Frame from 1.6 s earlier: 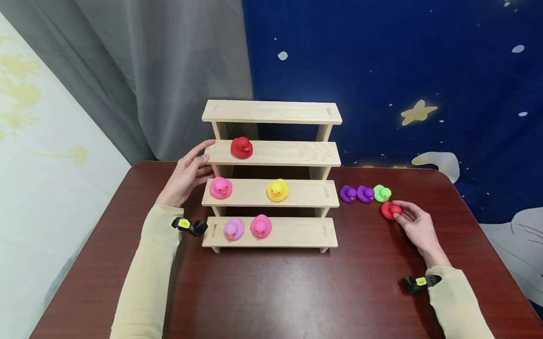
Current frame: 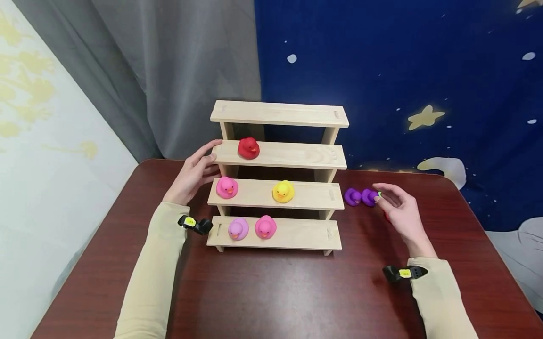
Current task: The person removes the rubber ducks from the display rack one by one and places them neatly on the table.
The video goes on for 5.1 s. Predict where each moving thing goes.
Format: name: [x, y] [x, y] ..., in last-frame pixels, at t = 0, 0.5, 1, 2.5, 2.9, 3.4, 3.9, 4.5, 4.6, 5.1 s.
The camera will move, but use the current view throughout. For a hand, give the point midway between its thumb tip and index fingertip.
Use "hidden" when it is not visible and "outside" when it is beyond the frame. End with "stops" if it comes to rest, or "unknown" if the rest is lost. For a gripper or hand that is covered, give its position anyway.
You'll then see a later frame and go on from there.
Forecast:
red rubber duck: [249, 148] [249, 148] [249, 148] [249, 148] [249, 148] [249, 148] [247, 149] [251, 152] [252, 153] [258, 155]
right hand: [370, 192] [355, 181] [349, 169] [287, 152] [262, 146] [244, 140] [243, 144] [247, 148] [249, 149] [257, 150]

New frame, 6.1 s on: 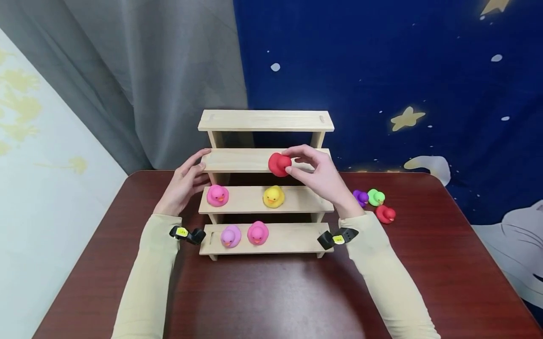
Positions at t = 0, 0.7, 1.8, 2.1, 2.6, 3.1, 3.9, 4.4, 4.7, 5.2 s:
red rubber duck: [279, 165] [308, 172] [337, 189] [346, 197] [357, 206] [364, 210] [368, 212] stops
right hand: [278, 160] [307, 170] [337, 187] [346, 195] [356, 204] [362, 209] [368, 212] stops

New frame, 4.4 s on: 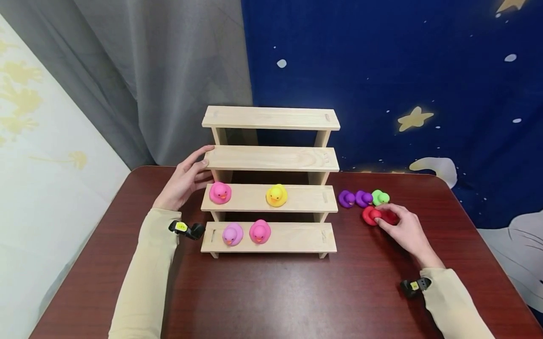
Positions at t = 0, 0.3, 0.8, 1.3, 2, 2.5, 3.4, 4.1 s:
left hand: [203, 153] [203, 153] [201, 153] [189, 164] [200, 188] [203, 195] stops
right hand: [370, 215] [370, 215] [372, 214] [370, 210] [346, 206] [333, 205] [288, 194] [268, 194]

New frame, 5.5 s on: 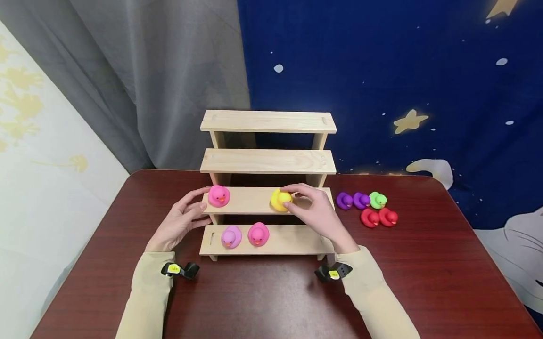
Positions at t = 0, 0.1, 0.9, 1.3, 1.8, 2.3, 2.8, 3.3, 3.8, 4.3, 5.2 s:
yellow rubber duck: [281, 200] [284, 200] [304, 200] [321, 202] [340, 206] [352, 211] [352, 217] stops
right hand: [275, 198] [277, 199] [300, 199] [317, 201] [338, 204] [350, 209] [349, 214] [349, 216] [348, 218] [349, 215] [344, 206]

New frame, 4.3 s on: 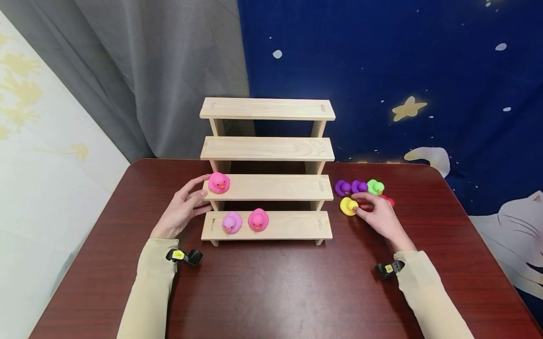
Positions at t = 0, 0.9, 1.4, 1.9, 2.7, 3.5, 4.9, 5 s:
right hand: [347, 203] [342, 194] [332, 190] [321, 189] [289, 189] [254, 189] [210, 180] [211, 180]

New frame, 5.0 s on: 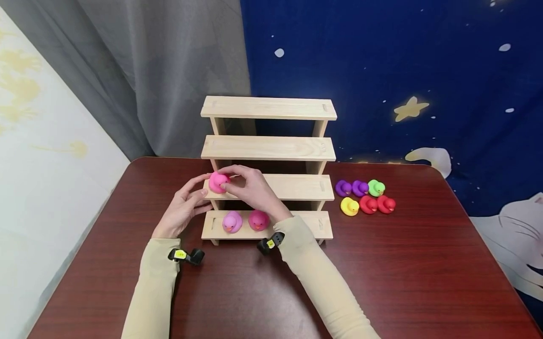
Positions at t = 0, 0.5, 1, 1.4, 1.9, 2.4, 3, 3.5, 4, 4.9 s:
pink rubber duck: [219, 182] [224, 183] [234, 183] [248, 182] [262, 185] [282, 184] [303, 186] [318, 189] [335, 192] [358, 210]
right hand: [211, 180] [217, 179] [228, 179] [242, 178] [257, 180] [279, 180] [302, 183] [317, 187] [335, 190] [358, 207]

